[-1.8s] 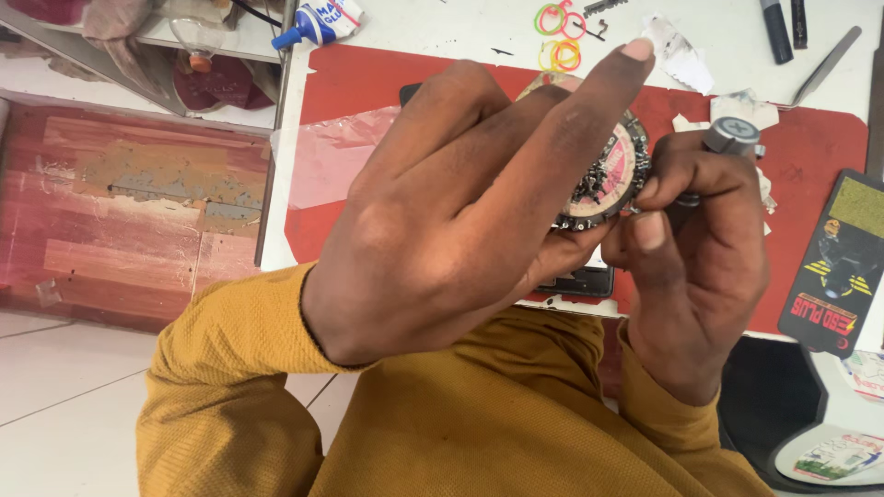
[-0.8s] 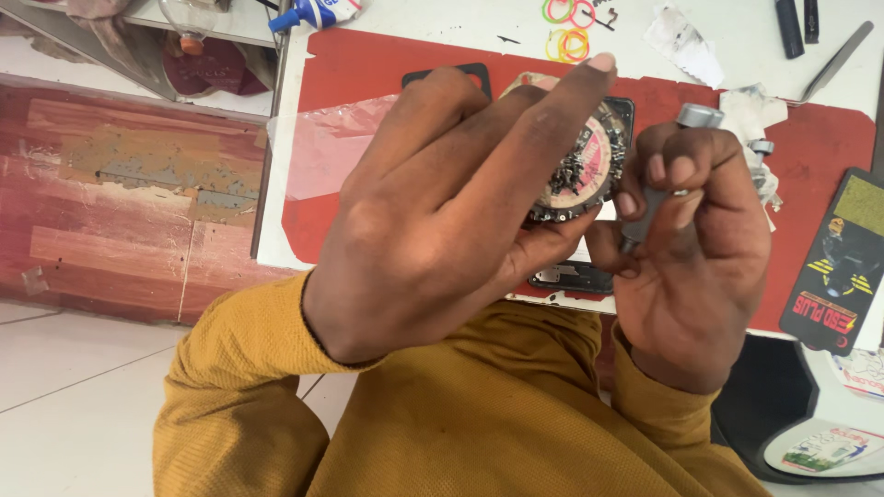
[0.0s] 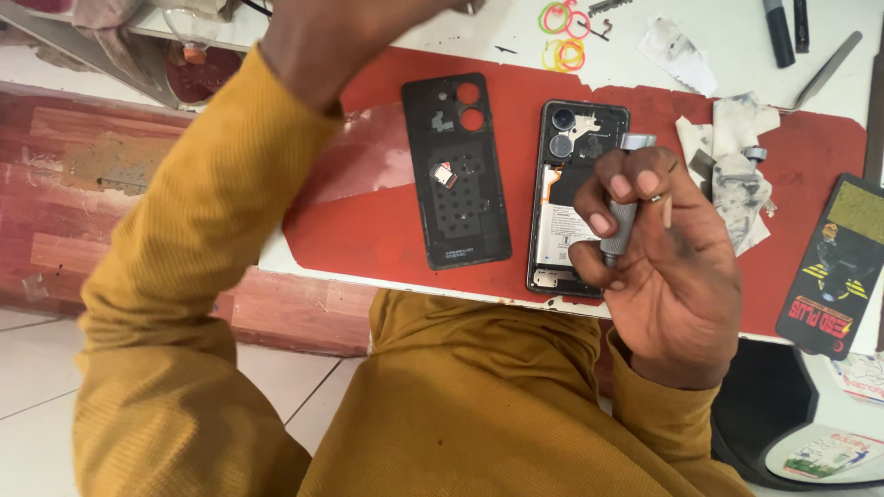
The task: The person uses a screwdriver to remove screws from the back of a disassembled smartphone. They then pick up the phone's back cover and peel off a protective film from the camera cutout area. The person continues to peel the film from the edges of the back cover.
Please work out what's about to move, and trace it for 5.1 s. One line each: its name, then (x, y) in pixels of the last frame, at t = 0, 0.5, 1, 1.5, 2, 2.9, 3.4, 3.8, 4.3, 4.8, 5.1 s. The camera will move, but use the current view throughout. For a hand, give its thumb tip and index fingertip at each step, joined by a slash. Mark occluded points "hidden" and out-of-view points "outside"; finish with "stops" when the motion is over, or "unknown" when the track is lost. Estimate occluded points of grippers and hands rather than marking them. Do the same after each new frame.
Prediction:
silver precision screwdriver: (623, 210) (629, 210) (613, 213) (589, 240) (605, 231) (590, 158) (608, 162) (706, 223) (706, 231) stops
tiny silver screw: (658, 199) (658, 194) (637, 187) hidden hidden hidden hidden (619, 250) stops
right hand: (658, 208)/(646, 205) (660, 211)/(648, 197) (640, 208)/(630, 191) (624, 210)/(591, 196) (639, 202)/(594, 176) (551, 158)/(605, 115) (580, 147)/(670, 89) (712, 219)/(782, 166) (701, 226)/(767, 181) (700, 229)/(772, 176) (698, 229)/(773, 176)

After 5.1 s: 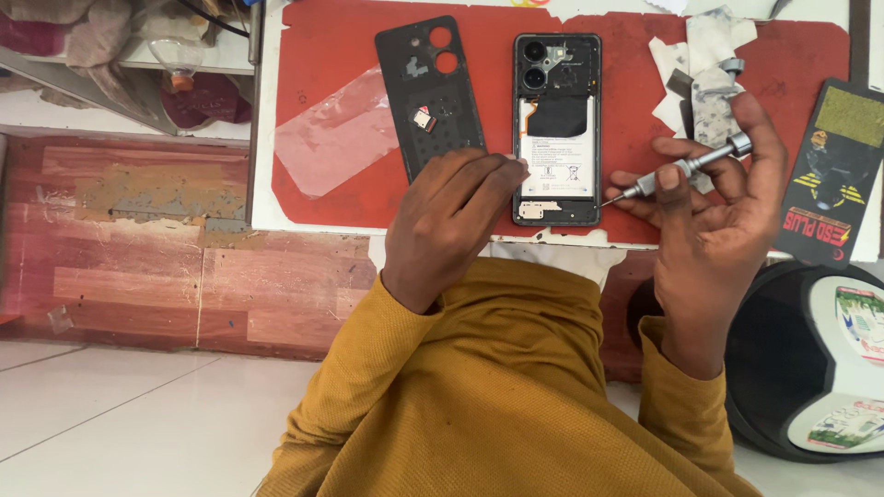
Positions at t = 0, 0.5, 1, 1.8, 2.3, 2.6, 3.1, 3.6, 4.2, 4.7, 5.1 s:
silver precision screwdriver: (680, 171) (662, 188) (692, 172) (667, 184) (658, 185) (646, 183) (638, 181) (636, 193) (626, 175) (621, 168) (636, 186)
left hand: (506, 190)/(516, 163) (494, 187)/(512, 157) (496, 186)/(513, 156) (499, 184)/(513, 158) (520, 185)/(507, 177) (497, 180)/(515, 161) (523, 187)/(510, 174) (523, 193)/(514, 178) stops
right hand: (671, 164)/(744, 101) (643, 184)/(701, 137) (669, 173)/(768, 123) (671, 184)/(707, 126) (647, 189)/(684, 136) (639, 204)/(665, 133) (651, 180)/(655, 128) (563, 195)/(585, 162) (550, 218)/(570, 164) (549, 217)/(571, 166) (551, 236)/(575, 176)

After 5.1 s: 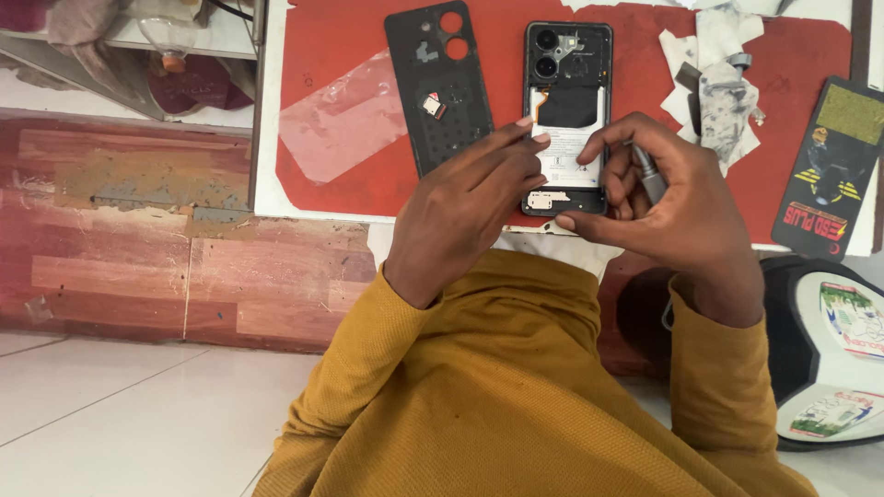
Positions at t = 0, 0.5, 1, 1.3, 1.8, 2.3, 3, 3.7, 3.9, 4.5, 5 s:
silver precision screwdriver: (651, 177) (643, 174) (613, 211) (651, 182) (677, 137) (629, 127) (621, 133) (611, 143) (609, 142) (575, 158) (556, 170)
left hand: (536, 187)/(531, 167) (533, 186)/(537, 142) (533, 182)/(530, 145) (536, 185)/(532, 150) (542, 175)/(524, 164) (544, 185)/(526, 166) (537, 180)/(527, 164) (557, 234)/(550, 123) (556, 234)/(553, 127) (547, 231)/(551, 129) (510, 164)/(522, 124)
right hand: (563, 226)/(589, 165) (564, 218)/(572, 175) (564, 222)/(561, 188) (569, 216)/(571, 178) (656, 114)/(681, 42) (636, 131)/(706, 61) (621, 143)/(697, 66) (604, 153)/(677, 83) (603, 153)/(668, 80) (561, 178)/(595, 116) (556, 186)/(563, 131)

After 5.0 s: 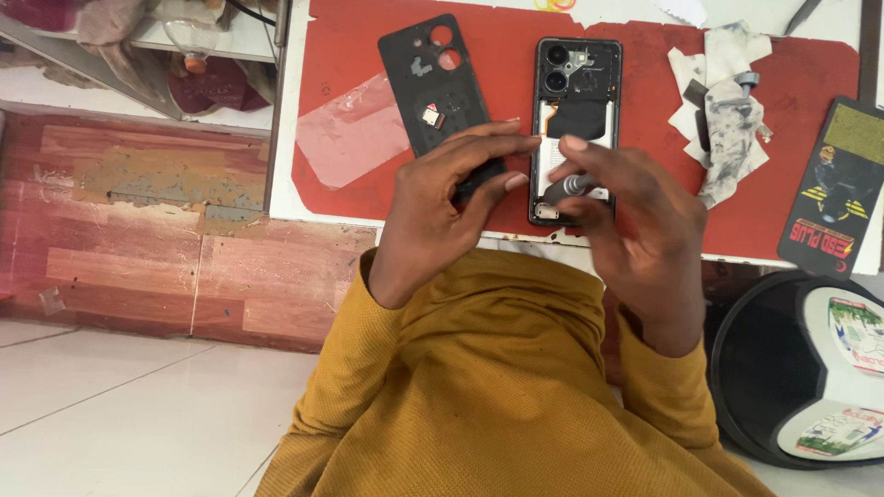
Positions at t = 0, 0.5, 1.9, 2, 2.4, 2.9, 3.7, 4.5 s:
silver precision screwdriver: (566, 188) (568, 187) (658, 136) (664, 137) (655, 145) stops
black phone back cover: (441, 106) (445, 111) (445, 111) (445, 111) (444, 109) (433, 105) (512, 79) (552, 211)
left hand: (517, 177)/(530, 138) (434, 144)/(432, 120) (394, 136)/(387, 128) (396, 133)/(389, 125) (386, 127)/(388, 118) (396, 148)/(384, 143) (437, 142)/(416, 92) (532, 183)/(538, 174)
right hand: (561, 200)/(570, 147) (584, 190)/(560, 140) (644, 130)/(666, 87) (639, 124)/(667, 83) (428, 166)/(508, 139) (426, 177)/(500, 130) (582, 131)/(565, 138) (598, 159)/(598, 133)

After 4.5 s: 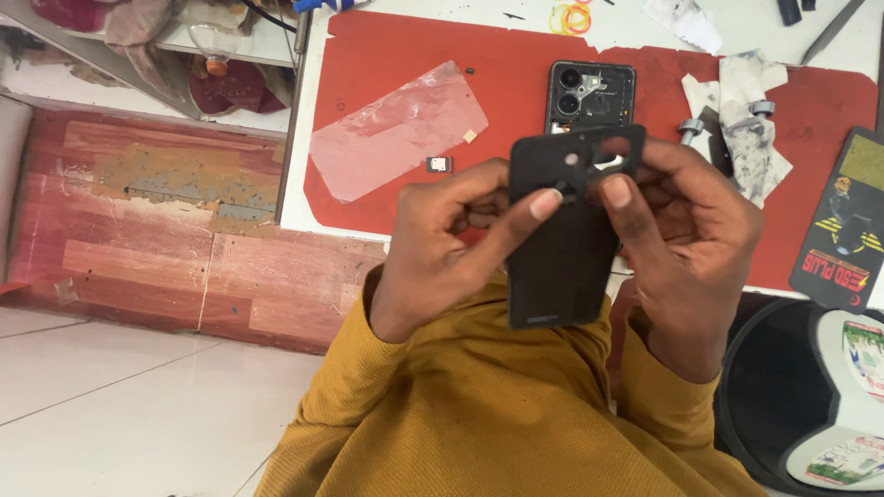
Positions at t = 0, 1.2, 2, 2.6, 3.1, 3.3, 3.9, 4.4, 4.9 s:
black phone back cover: (566, 228) (571, 252) (575, 253) (563, 262) (563, 263) (574, 258) (564, 257) (585, 252) (569, 262)
left hand: (547, 200)/(553, 190) (516, 180)/(506, 159) (542, 169)/(550, 141) (541, 187)/(541, 156) (527, 171)/(538, 148) (539, 171)/(540, 154) (548, 167)/(529, 155) (476, 179)/(484, 178) (542, 188)/(545, 164)
right hand: (613, 178)/(613, 152) (603, 192)/(616, 163) (609, 199)/(615, 167) (588, 207)/(604, 176) (593, 208)/(608, 175) (606, 202)/(620, 168) (592, 202)/(612, 173) (632, 197)/(643, 170) (599, 206)/(625, 174)

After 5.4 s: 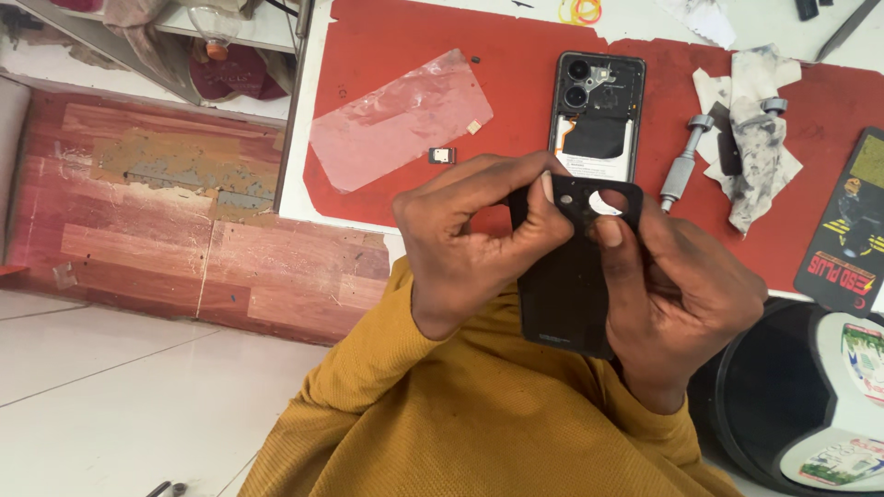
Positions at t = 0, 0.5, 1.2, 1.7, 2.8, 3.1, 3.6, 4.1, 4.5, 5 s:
black phone back cover: (572, 265) (579, 261) (570, 258) (575, 257) (576, 252) (571, 252) (586, 246) stops
left hand: (554, 185)/(549, 151) (560, 172)/(564, 161) (545, 174)/(550, 149) (543, 171)/(548, 153) (545, 164)/(547, 150) (547, 165)/(553, 143) (557, 150)/(565, 129) (559, 165)/(564, 138) (549, 153)/(568, 132) (547, 167)/(553, 129)
right hand: (604, 209)/(634, 181) (616, 204)/(638, 172) (600, 201)/(625, 171) (604, 204)/(631, 181) (608, 197)/(630, 179) (602, 196)/(626, 174) (625, 188)/(649, 166) (617, 200)/(643, 175) (629, 195)/(653, 172) (613, 197)/(641, 176)

